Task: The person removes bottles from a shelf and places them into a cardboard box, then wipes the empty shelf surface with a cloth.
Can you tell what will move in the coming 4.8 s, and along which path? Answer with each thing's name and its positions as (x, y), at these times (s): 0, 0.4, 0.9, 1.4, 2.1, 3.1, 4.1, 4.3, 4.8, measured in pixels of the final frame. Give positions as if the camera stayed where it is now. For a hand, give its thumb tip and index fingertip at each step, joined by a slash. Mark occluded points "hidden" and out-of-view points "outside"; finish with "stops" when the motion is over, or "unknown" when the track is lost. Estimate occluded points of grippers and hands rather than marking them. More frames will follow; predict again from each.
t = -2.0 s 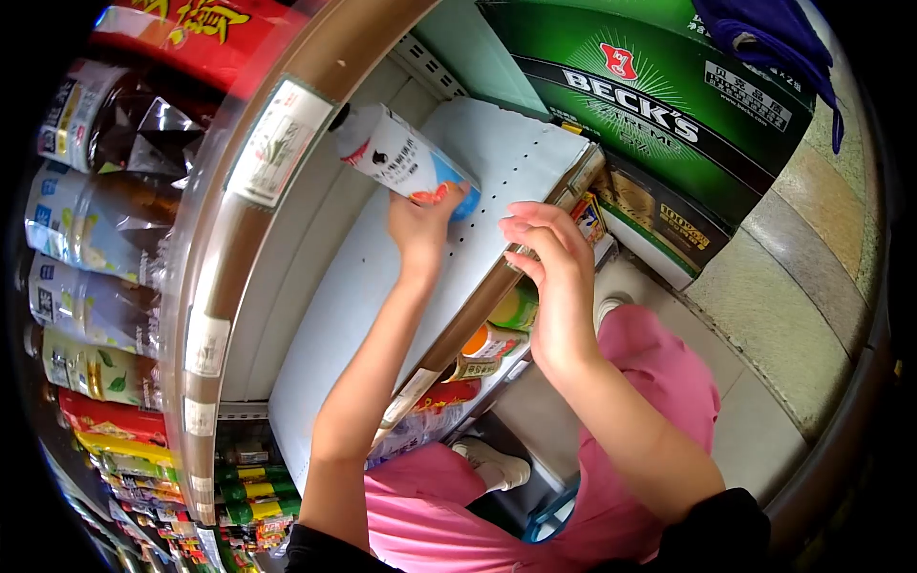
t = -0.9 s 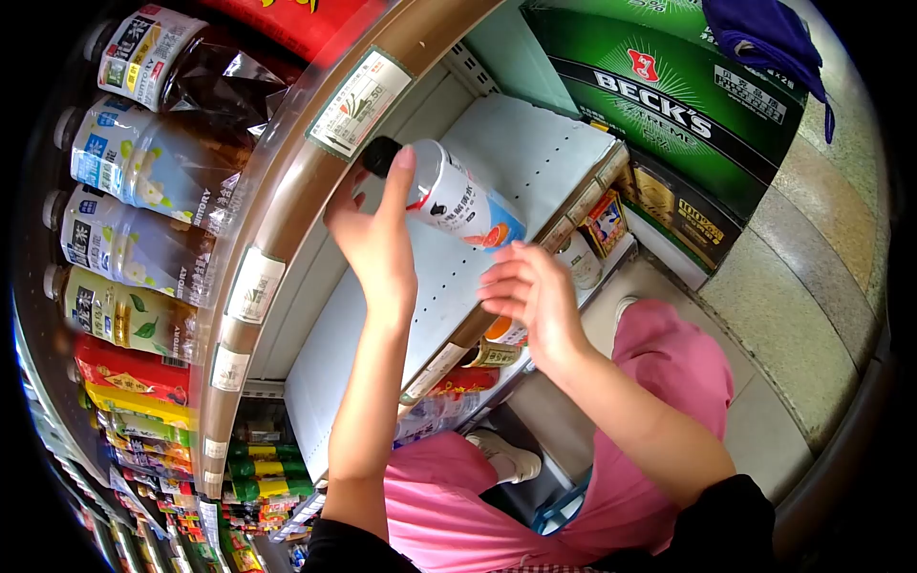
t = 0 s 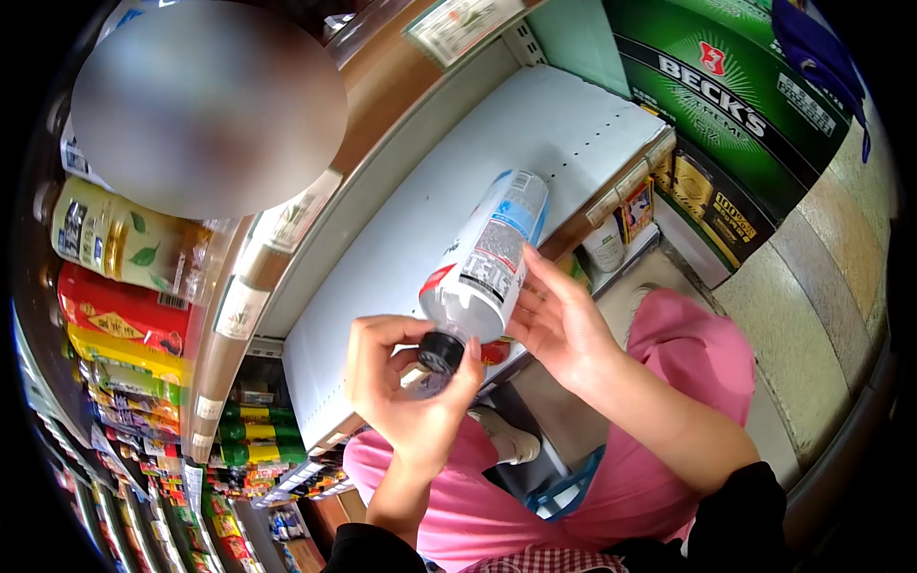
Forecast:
white and blue drink bottle with black cap: (487, 261) (461, 343) (403, 463) (380, 524) (396, 511) (389, 500) stops
purple cloth: (817, 54) (817, 54) (817, 54) (817, 54) (817, 54) (817, 54) (814, 48) (812, 41) (707, 286)
left hand: (472, 337)/(426, 327) (405, 483)/(363, 481) (354, 572)/outside outside (365, 549)/(369, 555) (337, 542)/(342, 529) (592, 514)/(614, 487) (588, 492)/(607, 473) (536, 498)/(534, 471)
right hand: (532, 243)/(505, 256) (435, 377)/(430, 374) (335, 514)/(342, 508) (338, 551)/(344, 548) (360, 539)/(368, 535) (338, 523)/(336, 516) unknown

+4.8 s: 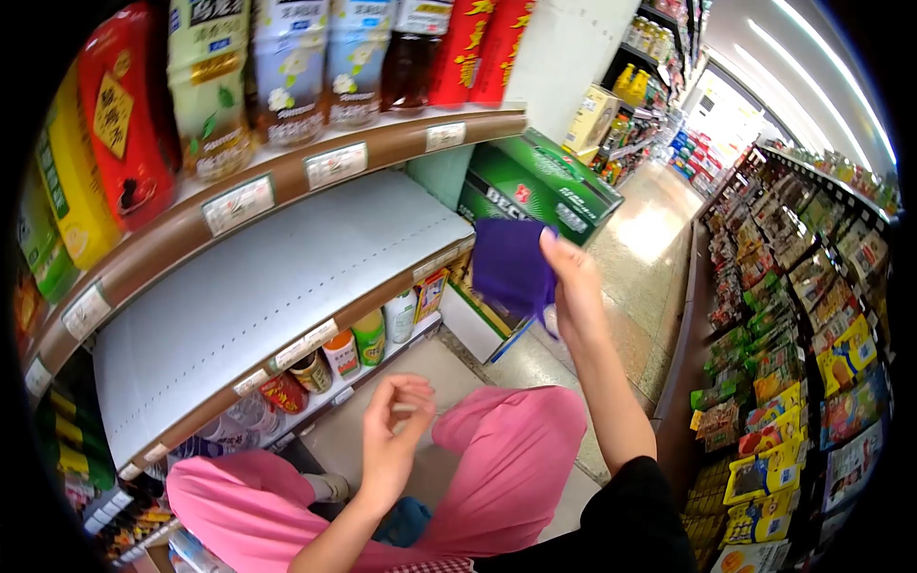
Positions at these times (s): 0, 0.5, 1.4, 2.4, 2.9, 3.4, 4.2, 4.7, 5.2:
purple cloth: (512, 265) (362, 385) (375, 402) (347, 409) (313, 400) (281, 422) (323, 459) (317, 451) (326, 446)
left hand: (431, 405)/(425, 385) (409, 409)/(362, 374) (323, 405)/(332, 390) (308, 390)/(308, 391) (309, 356)/(309, 361) (273, 387)/(270, 385) (357, 430)/(366, 423) (342, 427)/(335, 394) (343, 401)/(330, 386)
right hand: (544, 235)/(525, 243) (423, 358)/(403, 372) (441, 361)/(424, 357) (419, 394)/(399, 370) (418, 387)/(381, 362) (397, 403)/(372, 389) (398, 450)/(362, 422) (379, 418)/(369, 396) (369, 403)/(368, 394)

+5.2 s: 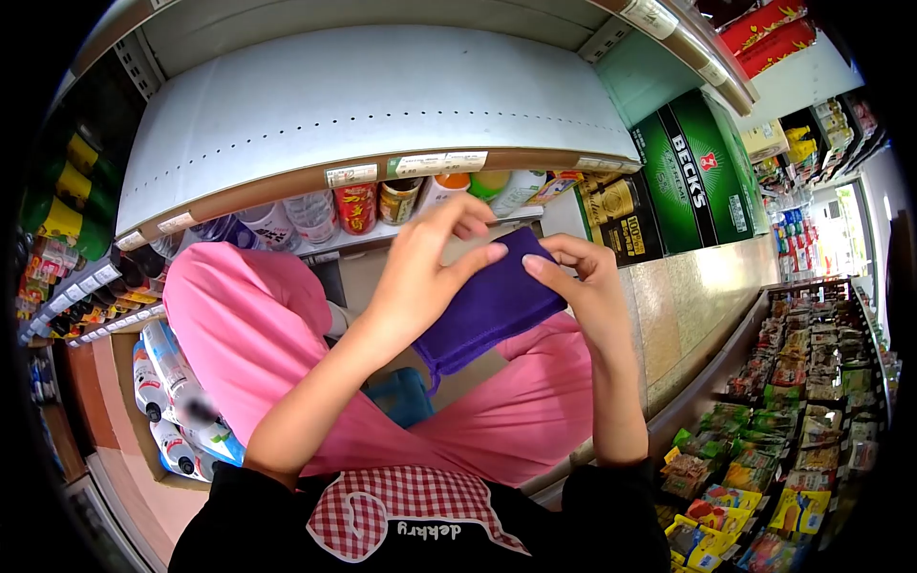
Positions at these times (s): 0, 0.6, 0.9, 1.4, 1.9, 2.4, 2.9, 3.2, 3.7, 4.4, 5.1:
purple cloth: (490, 301) (452, 310) (466, 321) (455, 317) (480, 111) (425, 57) (493, 56) (567, 74) (614, 87) (627, 81) (597, 104)
left hand: (492, 249)/(486, 223) (438, 285)/(447, 276) (440, 309)/(464, 292) (452, 335)/(455, 299) (400, 253)/(390, 216) (403, 265)/(401, 235) (432, 269)/(431, 243) (439, 271)/(442, 250) (441, 273)/(441, 253) (435, 273)/(434, 255) (440, 289)/(440, 265)
right hand: (523, 267)/(521, 256) (469, 374)/(460, 356) (484, 324)/(489, 296) (470, 340)/(459, 249) (479, 106)/(491, 81) (406, 73)/(409, 57) (473, 65)/(477, 58) (547, 78)/(548, 73) (613, 98)/(612, 89) (638, 86)/(642, 74) (609, 123)/(611, 99)

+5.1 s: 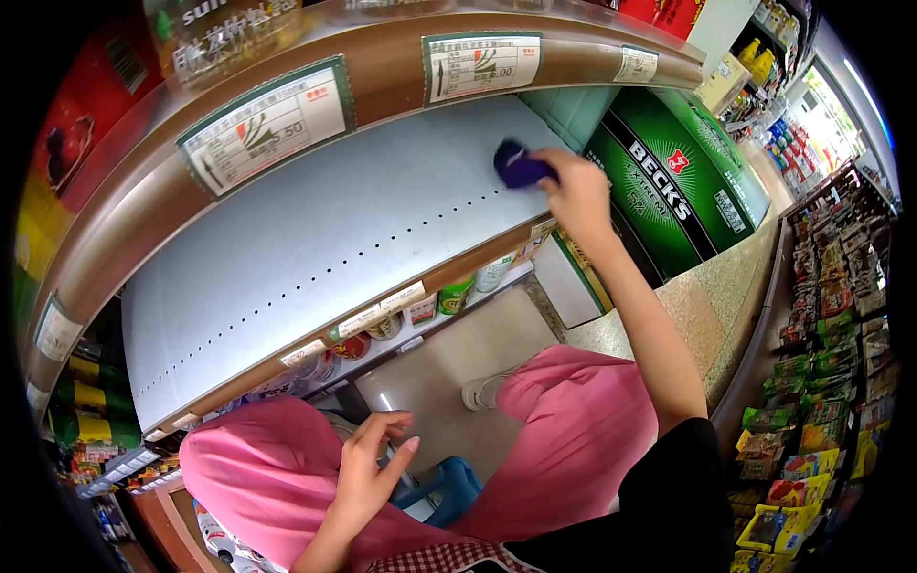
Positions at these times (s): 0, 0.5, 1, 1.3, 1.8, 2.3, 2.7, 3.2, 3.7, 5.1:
purple cloth: (521, 165) (575, 146) (572, 162) (564, 167) (513, 188) (514, 185) (392, 241) (416, 234) (379, 256) (185, 378)
left hand: (413, 443)/(407, 420) (401, 449)/(393, 425) (398, 448)/(392, 426) (409, 453)/(402, 430) (412, 453)/(404, 431) (413, 452)/(403, 431) (406, 457)/(397, 436) (382, 457)/(370, 437) (377, 459)/(365, 437) (191, 456)/(153, 445)
right hand: (543, 180)/(534, 151) (592, 148)/(594, 130) (576, 176)/(581, 160) (567, 183)/(573, 164) (524, 201)/(528, 182) (516, 206)/(524, 191) (388, 268)/(398, 231) (413, 254)/(411, 222) (378, 280)/(371, 246) (194, 397)/(177, 374)

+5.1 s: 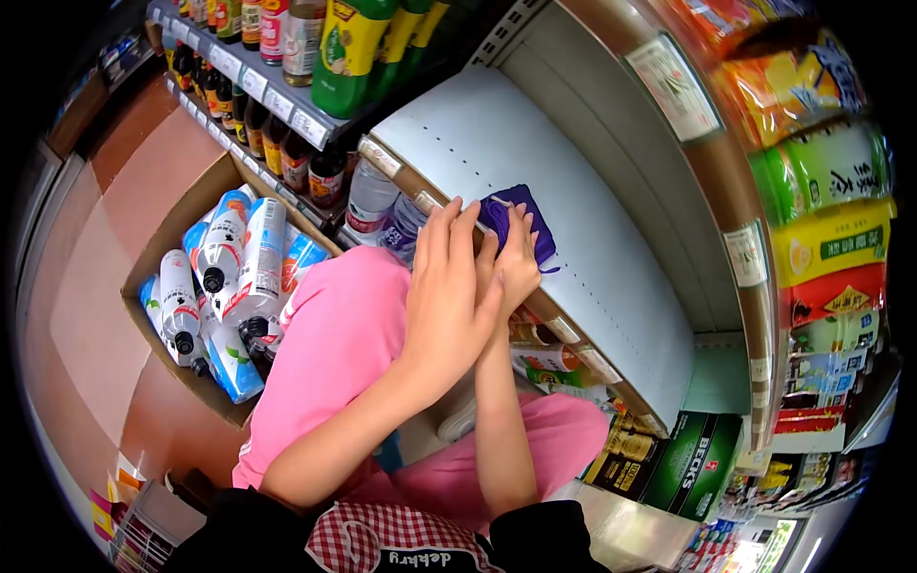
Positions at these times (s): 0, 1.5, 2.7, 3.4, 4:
purple cloth: (517, 222) (492, 103) (467, 98) (414, 127) (416, 125)
left hand: (491, 279)/(470, 208) (399, 224)/(368, 166) (401, 231)/(383, 178) (413, 231)/(399, 179) (416, 230)/(403, 173)
right hand: (495, 233)/(512, 206) (529, 103)/(507, 93) (472, 106)/(481, 89) (452, 149)/(398, 127) (425, 155)/(406, 120)

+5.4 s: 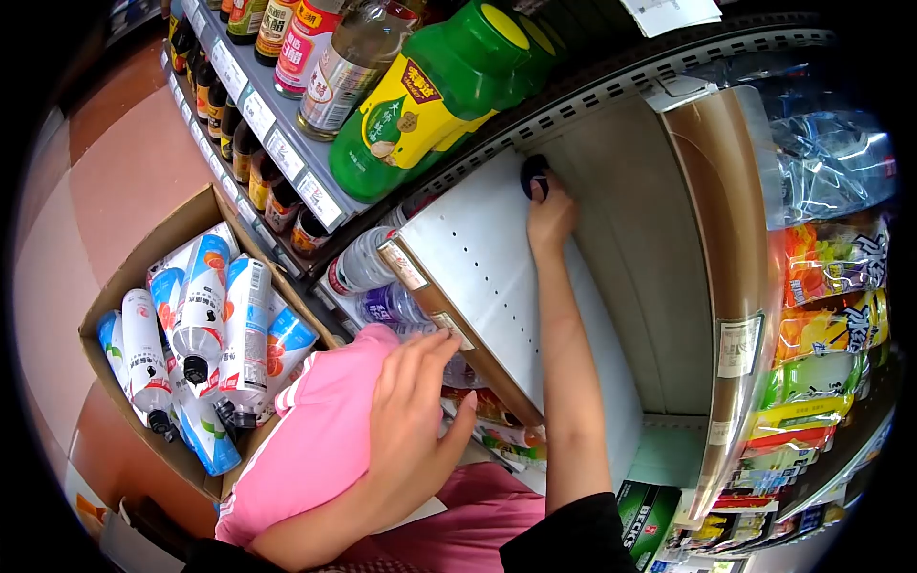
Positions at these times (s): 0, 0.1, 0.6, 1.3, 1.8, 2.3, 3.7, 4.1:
purple cloth: (534, 176) (533, 176) (512, 194) (483, 280) (491, 293) (491, 283) (565, 240) (546, 277)
left hand: (460, 400)/(456, 341) (464, 401)/(458, 343) (478, 402)/(476, 349) (488, 413)/(489, 364) (484, 413)/(483, 360) (480, 410)/(481, 355) (491, 421)/(486, 363) (502, 429)/(499, 376)
right hand: (535, 184)/(547, 171) (530, 182)/(545, 164) (505, 217)/(509, 186) (493, 322)/(470, 291) (476, 324)/(480, 283) (490, 316)/(480, 283) (563, 248)/(564, 227) (539, 290)/(540, 263)

